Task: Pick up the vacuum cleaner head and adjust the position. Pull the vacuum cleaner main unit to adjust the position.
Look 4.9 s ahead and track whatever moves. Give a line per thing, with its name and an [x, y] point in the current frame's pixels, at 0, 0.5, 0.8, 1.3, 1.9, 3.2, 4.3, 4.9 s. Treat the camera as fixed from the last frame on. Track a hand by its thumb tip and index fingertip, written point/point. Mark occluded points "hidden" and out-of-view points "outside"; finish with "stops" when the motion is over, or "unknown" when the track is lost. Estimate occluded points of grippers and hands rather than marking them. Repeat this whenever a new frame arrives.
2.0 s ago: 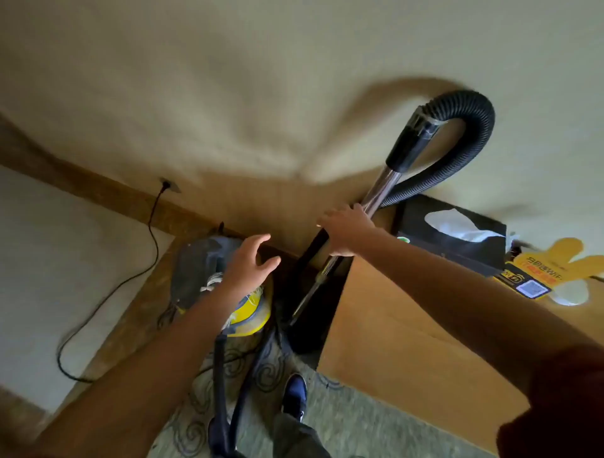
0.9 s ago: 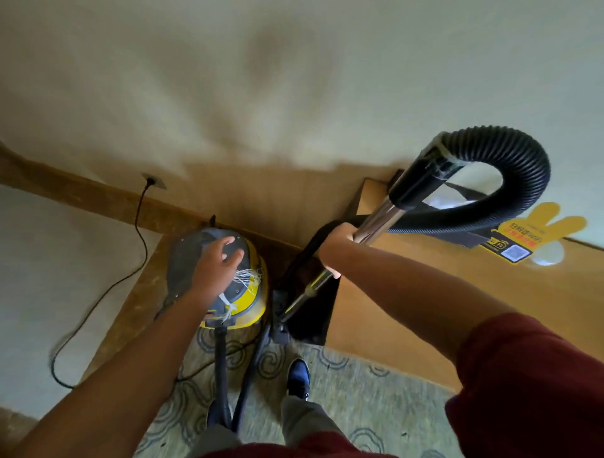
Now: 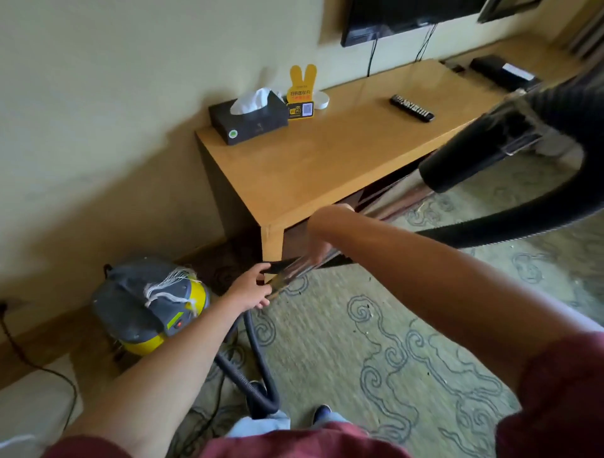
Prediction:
metal vacuum wand with black floor head: [363, 215] [399, 341] [442, 393] [443, 410] [393, 376] [332, 340] [388, 380] [549, 445]
yellow and grey vacuum canister: [153, 304] [153, 304] [153, 304] [153, 304] [153, 304] [158, 302] [249, 341] [309, 373]
left hand: [267, 289]/[269, 266] [361, 351]/[354, 343] [412, 393]/[402, 379] [438, 413]/[429, 366] [295, 324]/[273, 304] [143, 281]/[152, 282] [228, 318]/[241, 333] [291, 339]/[291, 352]
right hand: [314, 259]/[322, 238] [421, 358]/[456, 361] [477, 445]/[491, 416] [465, 438]/[466, 439] [400, 400]/[406, 395] [338, 354]/[342, 350] [396, 397]/[400, 393] outside

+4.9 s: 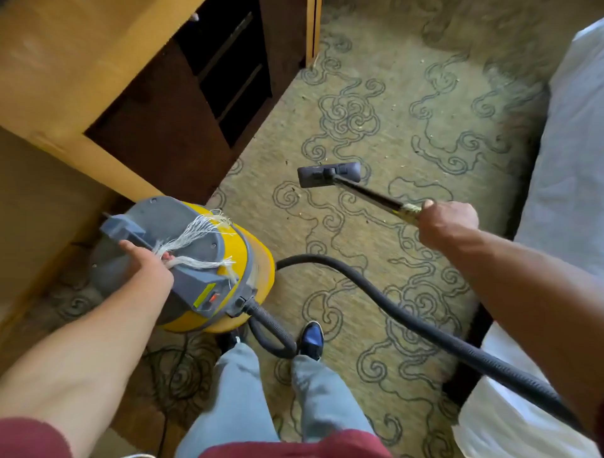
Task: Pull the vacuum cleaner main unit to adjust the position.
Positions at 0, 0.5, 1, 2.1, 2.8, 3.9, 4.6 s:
metal vacuum wand with black floor head: [409, 213] [421, 242] [382, 247] [353, 238] [358, 245] [373, 276] [347, 259]
yellow and grey vacuum canister: [184, 266] [223, 261] [227, 258] [198, 245] [214, 245] stops
left hand: [117, 241]/[144, 256] [172, 236]/[190, 245] [190, 227]/[200, 239] [188, 234]/[167, 249] [197, 191]/[181, 196] [371, 255]/[369, 279] [253, 259]/[245, 230]
right hand: [425, 223]/[428, 216] [437, 257]/[439, 249] [394, 262]/[396, 256] [360, 254]/[365, 246] [366, 266]/[373, 256] [368, 338]/[382, 331] [343, 311]/[355, 305]

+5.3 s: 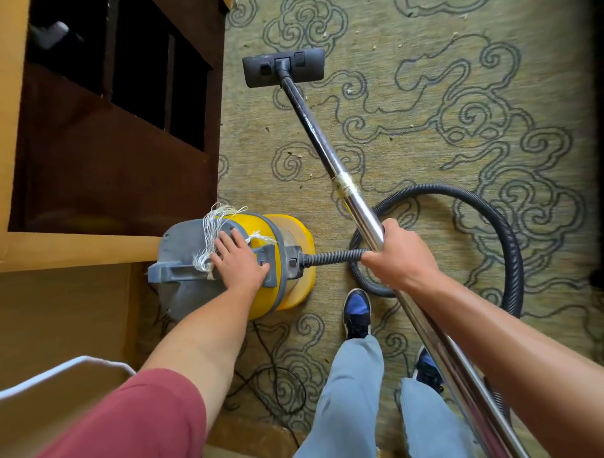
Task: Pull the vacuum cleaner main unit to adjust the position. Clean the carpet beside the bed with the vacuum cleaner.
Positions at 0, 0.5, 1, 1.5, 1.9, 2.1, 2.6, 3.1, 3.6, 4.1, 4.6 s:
metal vacuum wand with black floor head: [347, 189] [376, 191] [438, 170] [586, 259] [572, 284] [548, 249] [552, 284] [506, 240] [484, 216] [461, 185] [453, 102]
left hand: [269, 263]/[232, 230] [274, 254]/[240, 224] [380, 177]/[364, 178] [575, 153]/[587, 208] [569, 208]/[562, 221] outside/[581, 268] [571, 293]/[564, 295] [522, 261]/[517, 264] [500, 233]/[496, 242] [466, 205]/[461, 212] [456, 139]/[452, 145]
right hand: [365, 251]/[382, 239] [402, 258]/[418, 245] [494, 274]/[506, 245] outside outside outside outside [562, 391]/[572, 365] [514, 336]/[526, 304] [477, 305]/[486, 299] [457, 189]/[472, 198]

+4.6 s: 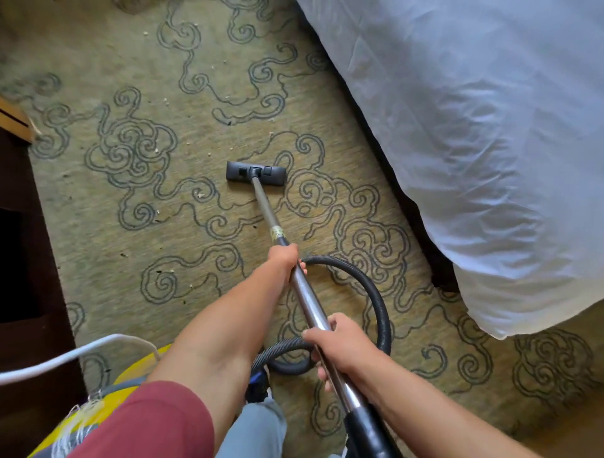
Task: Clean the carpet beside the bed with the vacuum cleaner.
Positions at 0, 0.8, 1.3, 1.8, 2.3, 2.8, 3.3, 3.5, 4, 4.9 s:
metal vacuum wand with black floor head: [278, 237] [273, 61] [267, 18] outside outside outside outside outside outside outside
left hand: [296, 250]/[296, 254] [286, 92]/[287, 94] [283, 46]/[283, 56] outside/[243, 3] outside outside outside outside outside outside
right hand: [305, 332]/[319, 331] [293, 91]/[301, 98] [296, 37]/[306, 43] outside outside outside outside outside outside outside

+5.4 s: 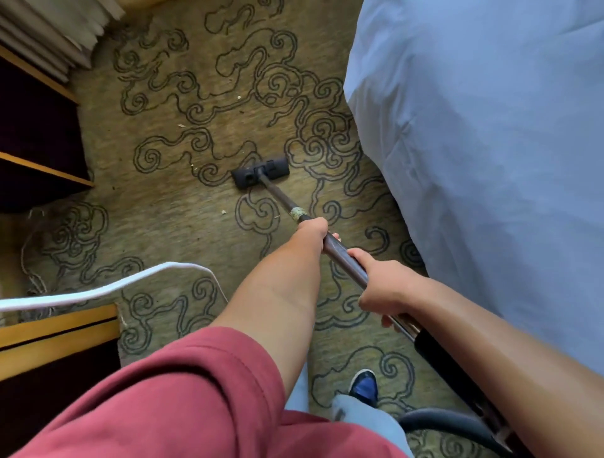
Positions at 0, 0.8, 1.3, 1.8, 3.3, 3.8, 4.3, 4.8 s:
metal vacuum wand with black floor head: [300, 216] [370, 370] [342, 334] [283, 234] [212, 52] [206, 53] [229, 111] [270, 182]
left hand: [323, 228]/[324, 229] [391, 363]/[390, 355] [362, 334]/[361, 329] [303, 244]/[299, 242] [244, 81]/[242, 88] [236, 83]/[238, 90] [263, 134]/[264, 143] [300, 199]/[300, 200]
right hand: [371, 290]/[346, 243] outside/[443, 429] outside/[403, 389] [339, 313]/[323, 275] [254, 98]/[250, 74] [232, 82]/[235, 66] [265, 146]/[264, 118] [332, 241]/[319, 197]

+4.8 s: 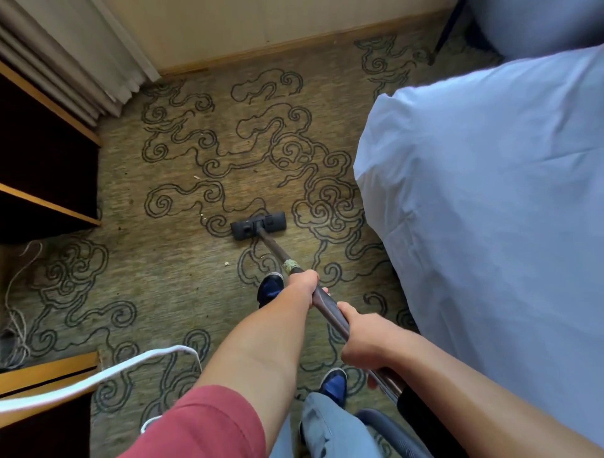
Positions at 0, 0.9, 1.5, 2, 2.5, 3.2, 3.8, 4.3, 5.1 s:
metal vacuum wand with black floor head: [293, 268] [263, 195] [247, 162] [204, 121] [178, 91] [185, 120] [202, 172] [225, 230] [255, 287]
left hand: [316, 280]/[314, 278] [283, 212]/[282, 210] [273, 181]/[272, 189] [230, 141]/[227, 150] [204, 110]/[204, 119] [211, 139]/[215, 151] [229, 187]/[233, 199] [252, 240]/[256, 244] [285, 287]/[290, 291]
right hand: [356, 348]/[341, 294] [304, 245]/[303, 219] [293, 198]/[287, 176] [243, 158]/[239, 151] [206, 115]/[207, 111] [209, 145]/[213, 138] [235, 200]/[239, 187] [274, 274]/[271, 252] [319, 354]/[315, 320]

